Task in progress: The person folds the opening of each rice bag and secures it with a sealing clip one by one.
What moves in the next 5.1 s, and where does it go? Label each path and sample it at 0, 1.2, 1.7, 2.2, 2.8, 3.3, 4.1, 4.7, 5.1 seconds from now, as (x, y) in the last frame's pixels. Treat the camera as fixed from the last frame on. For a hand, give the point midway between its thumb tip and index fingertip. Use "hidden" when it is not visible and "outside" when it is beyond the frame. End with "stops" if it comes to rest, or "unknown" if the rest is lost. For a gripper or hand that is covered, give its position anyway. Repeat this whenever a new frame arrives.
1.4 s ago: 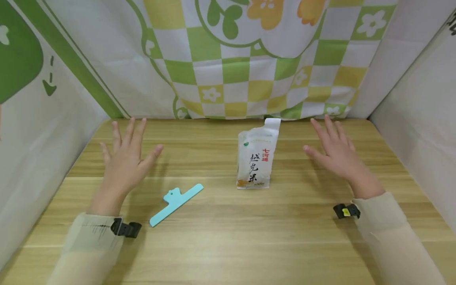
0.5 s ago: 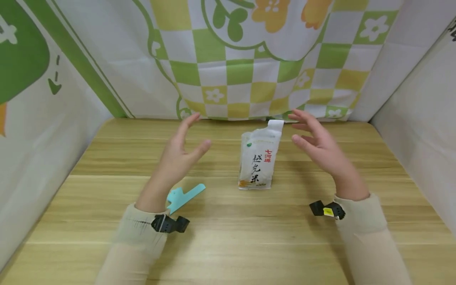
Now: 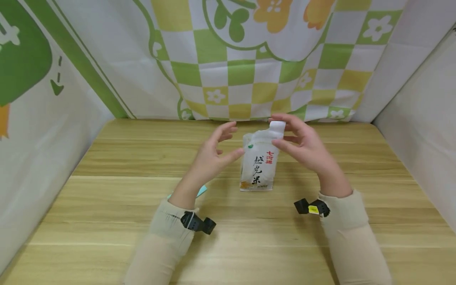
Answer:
left hand: (234, 136) (246, 144) (245, 146) (242, 145) (243, 148) (243, 152) (242, 150) (245, 152) (249, 148)
right hand: (265, 129) (258, 136) (259, 135) (261, 135) (257, 138) (260, 141) (254, 139) (256, 135) (257, 135)

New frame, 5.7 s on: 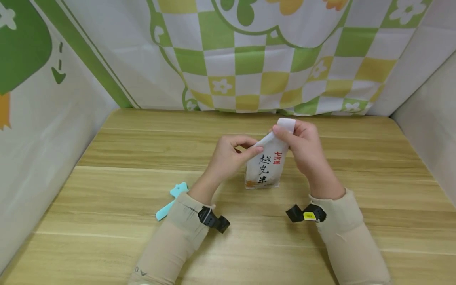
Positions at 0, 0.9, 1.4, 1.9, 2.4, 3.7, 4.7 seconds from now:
left hand: (256, 147) (255, 148) (257, 146) (257, 148) (253, 148) (238, 149) (178, 179)
right hand: (265, 129) (260, 137) (261, 137) (264, 135) (263, 136) (261, 141) (262, 141)

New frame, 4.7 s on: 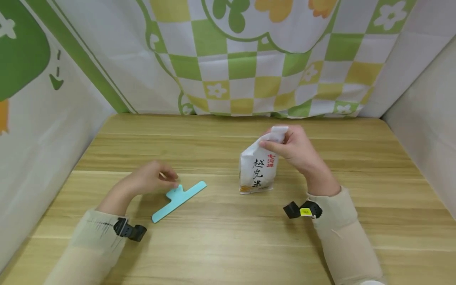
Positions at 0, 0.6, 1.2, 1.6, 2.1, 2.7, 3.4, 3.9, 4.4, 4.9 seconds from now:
turquoise sealing clip: (179, 200) (178, 201) (174, 197) (171, 200) (176, 174) (187, 157) (214, 139) (231, 136) (245, 138) (249, 141)
left hand: (174, 182) (173, 190) (174, 184) (170, 188) (172, 167) (179, 152) (201, 137) (216, 137) (228, 137) (235, 139)

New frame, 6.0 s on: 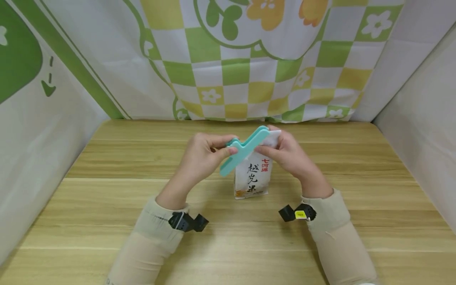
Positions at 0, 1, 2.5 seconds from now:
turquoise sealing clip: (243, 150) (249, 150) (252, 151)
left hand: (232, 145) (238, 144) (243, 146)
right hand: (248, 145) (258, 141) (259, 148)

